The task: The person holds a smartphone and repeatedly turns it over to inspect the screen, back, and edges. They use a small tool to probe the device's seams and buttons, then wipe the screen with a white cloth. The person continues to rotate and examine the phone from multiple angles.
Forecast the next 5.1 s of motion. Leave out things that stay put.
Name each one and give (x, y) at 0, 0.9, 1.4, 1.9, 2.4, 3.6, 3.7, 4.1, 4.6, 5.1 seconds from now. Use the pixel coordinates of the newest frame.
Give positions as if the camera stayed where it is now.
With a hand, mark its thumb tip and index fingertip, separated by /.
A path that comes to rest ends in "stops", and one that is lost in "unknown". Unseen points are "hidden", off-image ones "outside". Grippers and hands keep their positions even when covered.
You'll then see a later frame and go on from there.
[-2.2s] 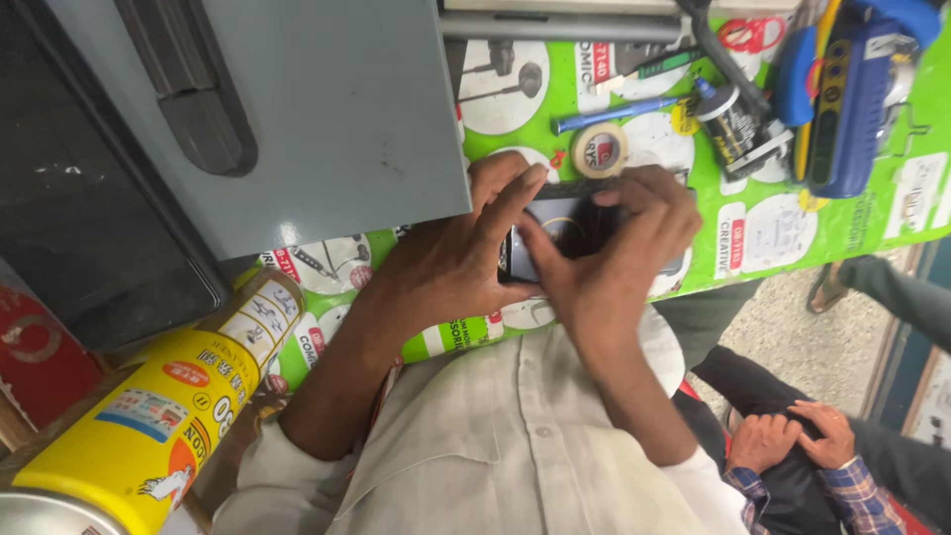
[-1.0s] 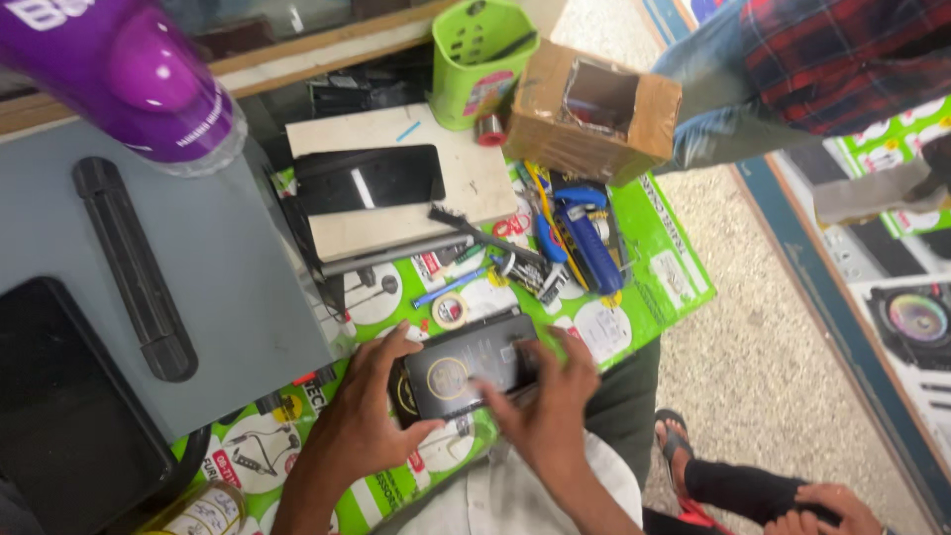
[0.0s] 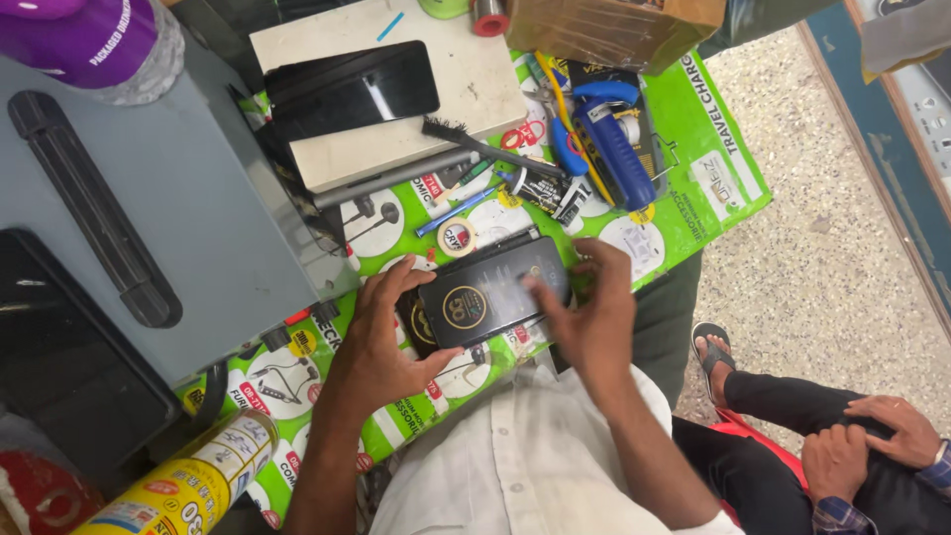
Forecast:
teal smartphone with printed black screen protector: (493, 293) (498, 278) (491, 284) (521, 272) (489, 258) (481, 277) (490, 275) (490, 296) (504, 296) (508, 303)
left hand: (455, 352)/(409, 255) (423, 315)/(405, 321) (412, 321)/(402, 324) (444, 319)/(446, 305) (439, 307)/(381, 219) (503, 279)/(452, 174) (494, 286)/(468, 189) (488, 287)/(532, 264) (493, 294)/(534, 272) (474, 271)/(540, 248)
right hand: (528, 280)/(573, 243) (584, 261)/(562, 245) (581, 259)/(553, 245) (489, 302)/(572, 232) (579, 242)/(557, 240) (519, 253)/(515, 224) (528, 254)/(525, 224) (545, 246)/(546, 211) (563, 248)/(550, 235) (531, 257)/(562, 256)

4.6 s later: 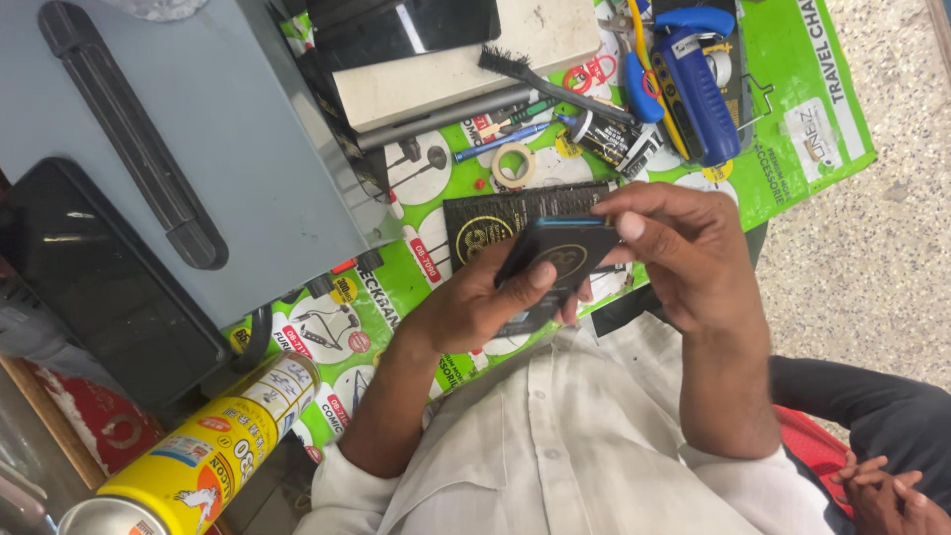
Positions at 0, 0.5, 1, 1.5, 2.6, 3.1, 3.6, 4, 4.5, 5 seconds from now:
teal smartphone with printed black screen protector: (553, 270) (556, 278) (576, 263) (564, 291) (551, 265) (605, 234) (588, 227) (583, 222) (571, 217) (548, 243)
left hand: (545, 270)/(588, 246) (527, 243)/(595, 220) (532, 281)/(591, 214) (525, 328)/(582, 254) (523, 282)/(576, 222) (502, 243)/(512, 223) (493, 236)/(499, 207) (493, 233)/(492, 202) (499, 232)/(495, 198) (506, 226)/(495, 207)
right hand: (624, 223)/(610, 207) (584, 229)/(619, 231) (635, 263)/(597, 238) (608, 302)/(600, 281) (585, 262)/(580, 219) (664, 221)/(691, 201) (655, 224)/(679, 206) (658, 227)/(673, 203) (642, 222)/(651, 190) (658, 217)/(636, 197)

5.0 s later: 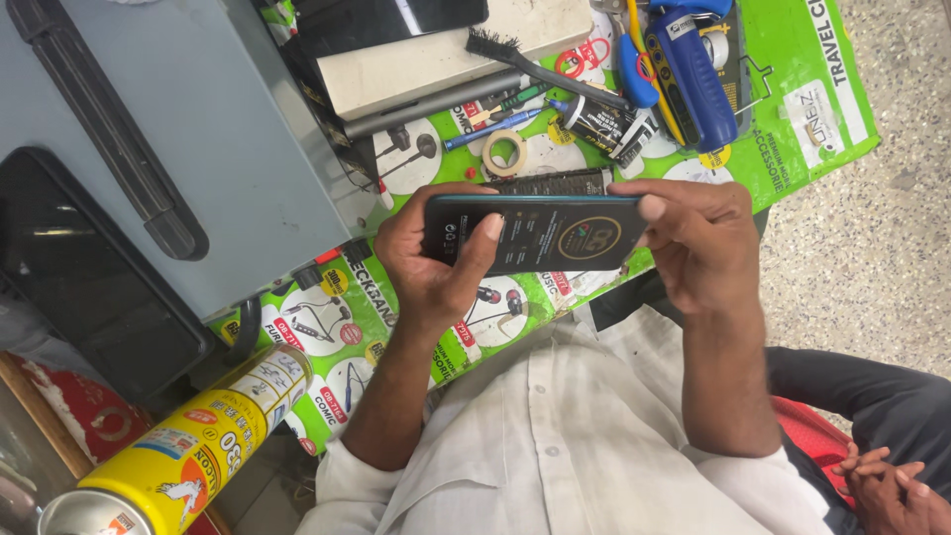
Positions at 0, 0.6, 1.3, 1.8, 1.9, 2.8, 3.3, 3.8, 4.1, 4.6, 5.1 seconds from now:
teal smartphone with printed black screen protector: (538, 232) (546, 241) (556, 251) (548, 243) (544, 246) (527, 245) (527, 246) (527, 244) (526, 249) (531, 240) (545, 244)
left hand: (493, 215)/(483, 196) (519, 228)/(511, 207) (532, 234)/(524, 212) (535, 240)/(522, 215) (531, 245)/(515, 219) (521, 250)/(507, 218) (522, 246)/(509, 218) (519, 242)/(505, 215) (515, 241)/(501, 215) (512, 230)/(495, 203) (524, 234)/(510, 211)
right hand: (650, 203)/(628, 183) (581, 197)/(601, 210) (569, 225)/(620, 218) (559, 196)/(533, 204) (575, 230)/(538, 212) (532, 241)/(550, 230) (537, 245)/(546, 231) (541, 174)/(533, 216) (534, 228)/(541, 226) (586, 211)/(549, 203) (535, 216)/(575, 216)

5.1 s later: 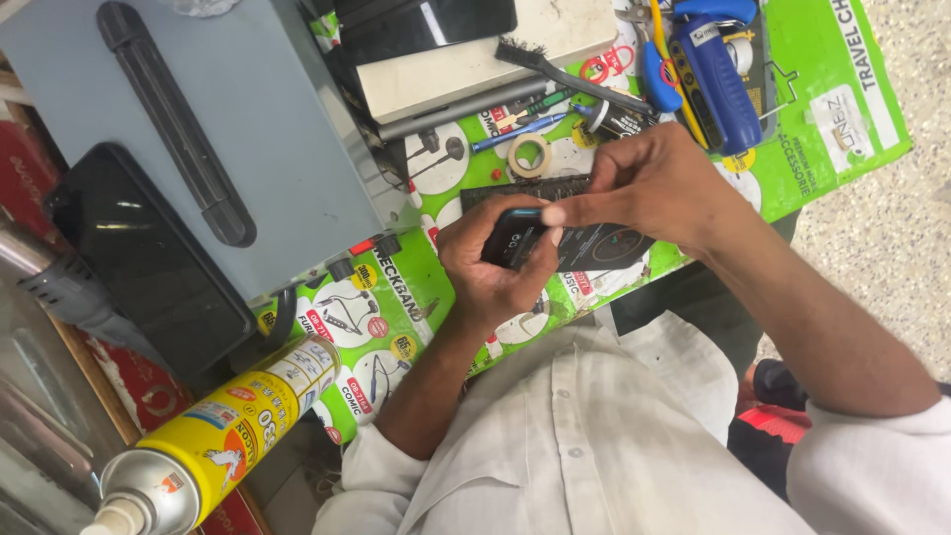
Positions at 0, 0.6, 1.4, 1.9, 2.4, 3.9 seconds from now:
teal smartphone with printed black screen protector: (569, 241) (543, 218) (546, 236) (557, 232) (551, 237) (544, 243)
left hand: (549, 229)/(536, 207) (486, 211)/(474, 190) (502, 248)/(481, 227) (506, 242)/(486, 219) (502, 258)/(477, 236) (494, 263)/(464, 242)
right hand: (560, 214)/(600, 216) (701, 160)/(656, 146) (624, 211)/(625, 187) (692, 172)/(651, 169) (669, 195)/(630, 191) (662, 216)/(633, 198)

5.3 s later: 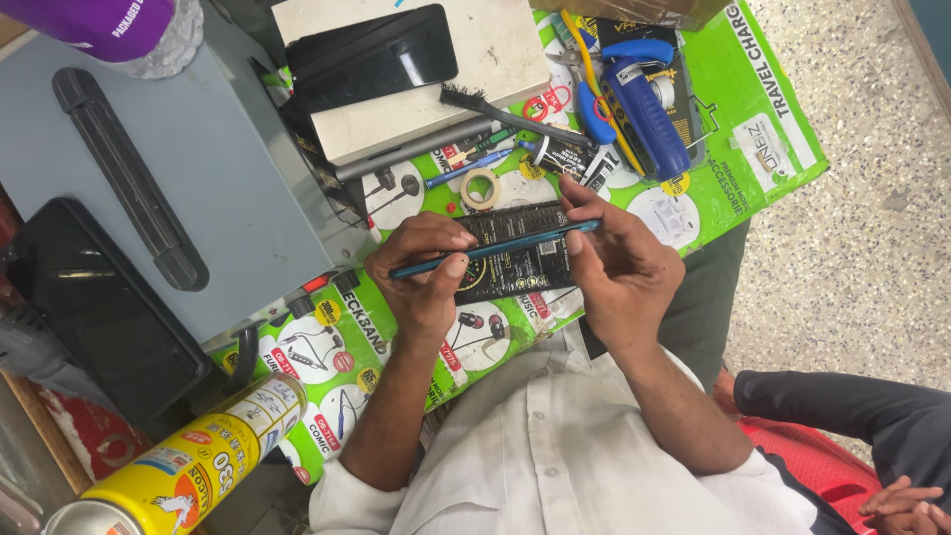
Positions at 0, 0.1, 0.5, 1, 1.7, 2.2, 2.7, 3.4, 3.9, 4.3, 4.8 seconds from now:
left hand: (462, 257)/(458, 244) (459, 253)/(456, 241) (455, 245)/(446, 241) (451, 243)/(444, 240) (460, 226)/(452, 235) (447, 222)/(445, 241) (463, 230)/(448, 232) (479, 254)/(448, 252) (470, 254)/(443, 250) (447, 253)/(428, 247) (437, 260)/(422, 253)
right hand: (574, 227)/(574, 204) (570, 226)/(572, 203) (588, 203)/(564, 191) (595, 206)/(569, 189) (597, 193)/(605, 186) (671, 163)/(648, 166) (600, 207)/(590, 185) (580, 221)/(576, 204) (596, 199)/(582, 191) (571, 228)/(576, 215) (626, 198)/(621, 195)

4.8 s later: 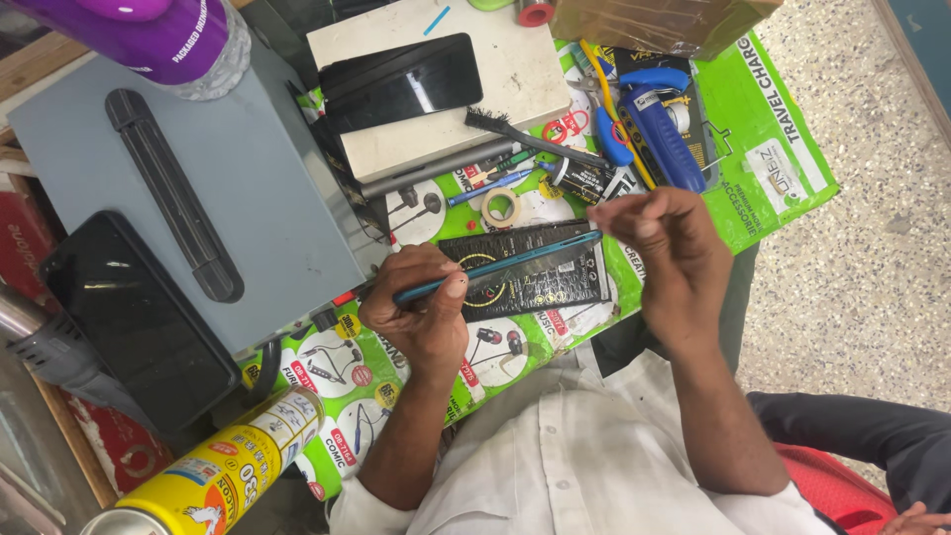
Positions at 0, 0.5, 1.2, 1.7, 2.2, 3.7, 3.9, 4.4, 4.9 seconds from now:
teal smartphone with printed black screen protector: (498, 266) (505, 249) (523, 241) (519, 254) (513, 220) (551, 227) (549, 232) (555, 226) (575, 208)
left hand: (461, 275)/(447, 268) (473, 253)/(463, 247) (488, 228)/(492, 234) (476, 232)/(481, 240) (453, 208)/(463, 199) (490, 303)/(480, 186) (506, 312)/(470, 173) (522, 330)/(472, 174) (549, 313)/(490, 178)
right hand: (642, 218)/(637, 216) (608, 239)/(589, 216) (624, 227)/(613, 203) (614, 228)/(616, 220) (592, 252)/(621, 176) (638, 241)/(642, 178) (643, 234)/(641, 174) (635, 233)/(646, 170) (576, 262)/(680, 156)

